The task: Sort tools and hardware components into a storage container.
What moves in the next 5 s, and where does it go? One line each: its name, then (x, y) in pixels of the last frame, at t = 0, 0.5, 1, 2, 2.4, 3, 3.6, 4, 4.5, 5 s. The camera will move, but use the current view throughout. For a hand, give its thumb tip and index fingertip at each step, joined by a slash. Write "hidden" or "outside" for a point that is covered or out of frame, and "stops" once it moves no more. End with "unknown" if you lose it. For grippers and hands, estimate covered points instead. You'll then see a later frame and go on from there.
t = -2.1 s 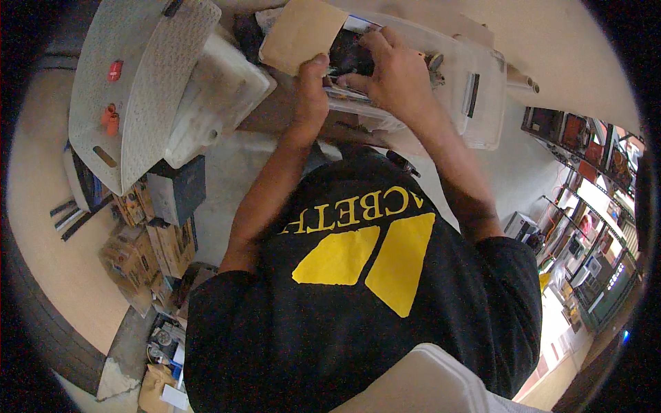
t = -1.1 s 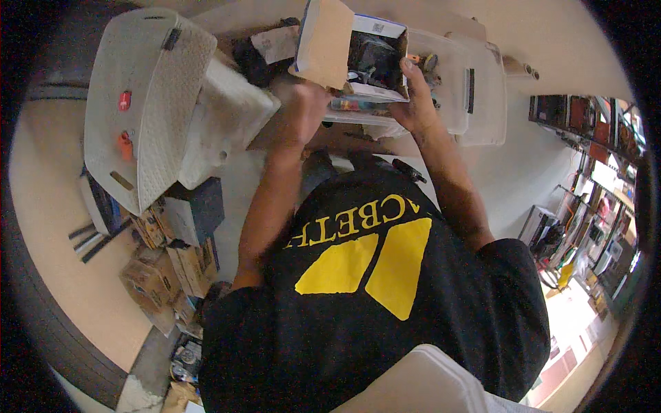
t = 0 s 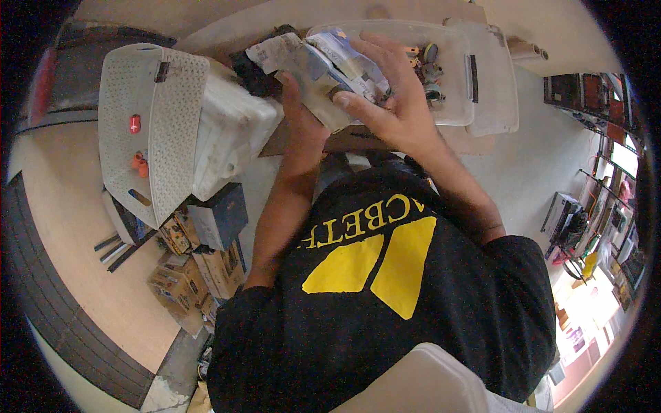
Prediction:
small cardboard box: (336, 78) (345, 96) (458, 85) (357, 89) (345, 102) stops
orange pipe fittings: (139, 164) (139, 164) (139, 164) (139, 164) (139, 164) (139, 164) (139, 164) (127, 159) (111, 151) (113, 148)
red plastic fitting: (134, 123) (134, 123) (134, 123) (134, 123) (134, 123) (134, 123) (134, 123) (149, 118) (121, 118) (105, 134)
left hand: (279, 73)/(322, 41) (329, 86)/(329, 77) (371, 75)/(361, 62) (280, 92)/(279, 87) (299, 138)/(297, 129) (234, 190)/(239, 166) (119, 167)/(118, 159) (157, 156)/(156, 147) (98, 144)/(112, 141) (95, 145)/(110, 136)
right hand: (349, 96)/(362, 44) (351, 117)/(358, 83) (467, 102)/(459, 89) (370, 88)/(356, 72) (356, 77)/(358, 70) (380, 59)/(381, 56) (119, 87)/(117, 76) (151, 119)/(145, 115) (109, 121)/(121, 117) (95, 134)/(104, 127)

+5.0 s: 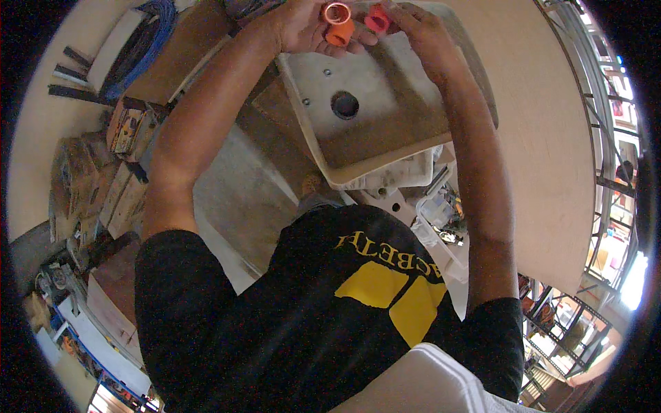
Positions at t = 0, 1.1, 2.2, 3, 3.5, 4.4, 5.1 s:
orange pipe fittings: (338, 25) hidden (322, 34) (339, 35) (351, 43) (229, 230) (195, 267)
red plastic fitting: (377, 20) hidden (336, 12) (348, 23) (347, 3) (213, 230) (184, 267)
small metal nut: (327, 72) hidden (394, 23) hidden hidden (292, 245) (165, 227)
left hand: outside/(362, 21) outside outside (349, 2)/(361, 14) (376, 9)/(368, 19) (193, 229)/(211, 217) (178, 267)/(186, 261)
right hand: (387, 10)/(378, 14) (328, 77)/(326, 64) (402, 23)/(388, 23) (361, 11)/(363, 4) (370, 22)/(367, 10) (304, 228)/(283, 226) (194, 182)/(191, 175)

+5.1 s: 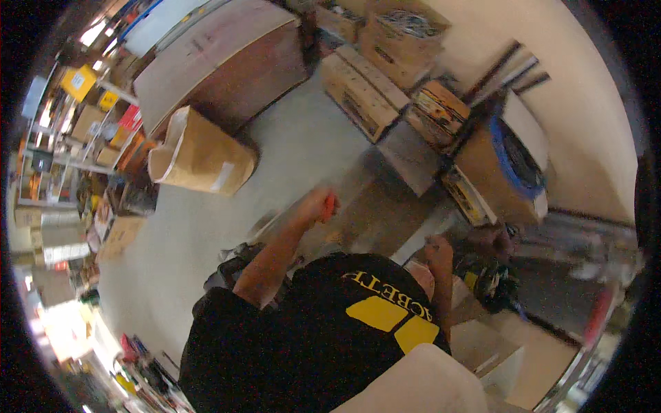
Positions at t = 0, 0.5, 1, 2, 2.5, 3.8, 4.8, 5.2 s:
orange pipe fittings: (327, 209) (284, 205) (292, 155) (306, 85) (316, 80) (332, 50) (429, 193) (448, 273)
red plastic fitting: (332, 198) hidden hidden hidden hidden (341, 49) (442, 201) (455, 281)
small metal nut: (413, 233) (390, 153) hidden hidden hidden hidden hidden hidden
left hand: (332, 189)/(336, 201) (287, 186)/(289, 193) (282, 186)/(281, 185) (319, 79)/(314, 84) (328, 73)/(322, 78) (346, 44)/(346, 55) (453, 197)/(439, 204) (464, 281)/(454, 284)
right hand: (426, 246)/(429, 239) (389, 156)/(389, 149) (417, 194)/(420, 194) (426, 140)/(428, 139) (407, 141)/(413, 149) (374, 175)/(376, 181) (298, 250)/(294, 251) (293, 271)/(288, 274)

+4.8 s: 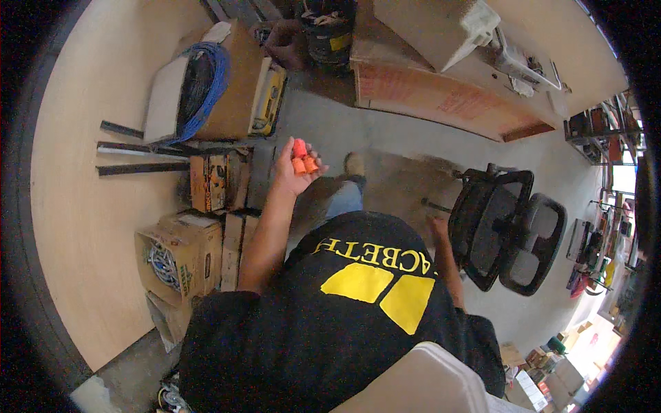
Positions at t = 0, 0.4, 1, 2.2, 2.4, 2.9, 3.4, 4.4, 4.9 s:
orange pipe fittings: (304, 165) (356, 80) (350, 27) hidden hidden outside outside (508, 8) (524, 32)
red plastic fitting: (299, 148) (359, 40) outside outside outside outside outside (532, 33) (532, 30)
dark grey round disc: hidden hidden (435, 7) outside outside outside outside (520, 6) (537, 33)
left hand: (287, 141)/(305, 148) (349, 61)/(358, 68) (346, 12)/(357, 18) (417, 7)/outside (425, 6)/outside outside outside (511, 46)/(502, 44) (513, 40)/(502, 33)
right hand: (425, 213)/(428, 213) (446, 205)/(450, 206) (451, 164)/(453, 170) (458, 148)/(458, 149) (463, 151)/(463, 152) (481, 114)/(479, 118) (469, 135)/(471, 139) (477, 179)/(477, 181) (515, 130)/(511, 135)

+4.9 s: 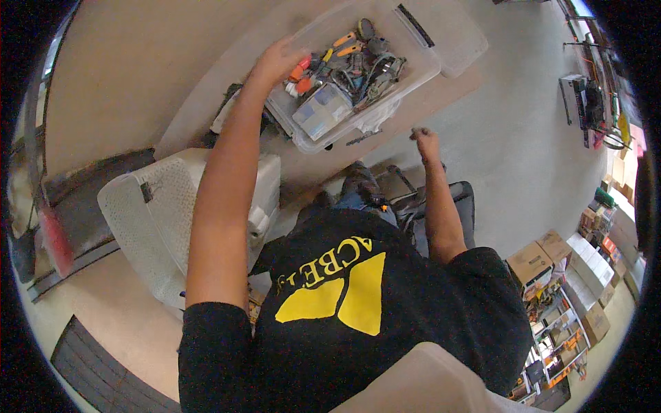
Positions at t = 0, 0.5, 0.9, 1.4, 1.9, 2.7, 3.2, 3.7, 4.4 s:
translucent plastic lid: (460, 39) (458, 33) (449, 32) outside (370, 62) (396, 43) (453, 39) (442, 15) (452, 54)
black plastic parcel with white label: (227, 114) (227, 114) (227, 114) (227, 114) (227, 114) (227, 128) (241, 116) (215, 89) (234, 82)
clear plastic storage bin: (353, 77) (345, 75) (332, 75) (338, 75) (321, 85) stops
left hand: (302, 53)/(285, 46) (284, 102)/(267, 107) (285, 114)/(266, 109) (281, 83)/(285, 90) (274, 84)/(287, 84) (254, 89)/(244, 92) (234, 108)/(230, 126) (208, 119)/(192, 121) (221, 91)/(210, 96)
right hand: (413, 128)/(413, 133) (448, 58)/(457, 68) (486, 68)/(483, 64) (584, 84)/(575, 68) (479, 59)/(469, 56) (490, 64)/(478, 59) (518, 100)/(510, 91) (488, 76)/(489, 68) (510, 110)/(502, 102)

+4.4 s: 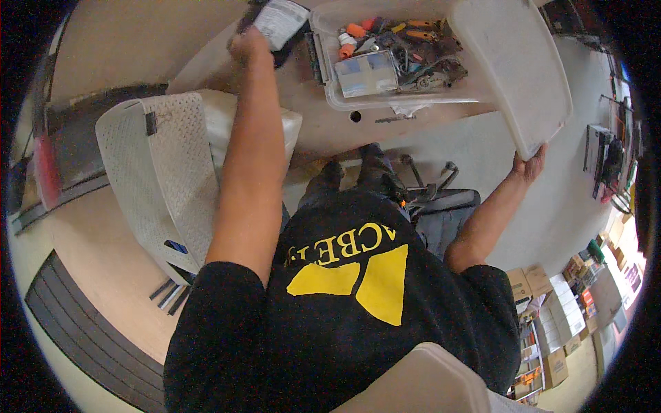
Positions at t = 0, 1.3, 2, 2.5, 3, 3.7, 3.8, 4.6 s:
translucent plastic lid: (513, 72) (508, 73) (415, 49) (411, 49) (411, 49) (414, 49) (413, 47) (419, 51)
black plastic parcel with white label: (277, 27) (371, 24) hidden hidden hidden hidden hidden hidden
left hand: (260, 32)/(246, 35) (433, 44)/(422, 10) (333, 46)/(325, 41) (334, 57)/(319, 45) (317, 45)/(325, 52) (338, 50)/(328, 54) (339, 50)/(329, 54) (352, 49)/(338, 54)
right hand: (544, 145)/(539, 134) (563, 154)/(557, 139) (510, 73)/(509, 73) (497, 69)/(506, 69) (499, 69)/(497, 67) (500, 67)/(506, 68) (499, 68)/(506, 68) (492, 49)/(499, 55)

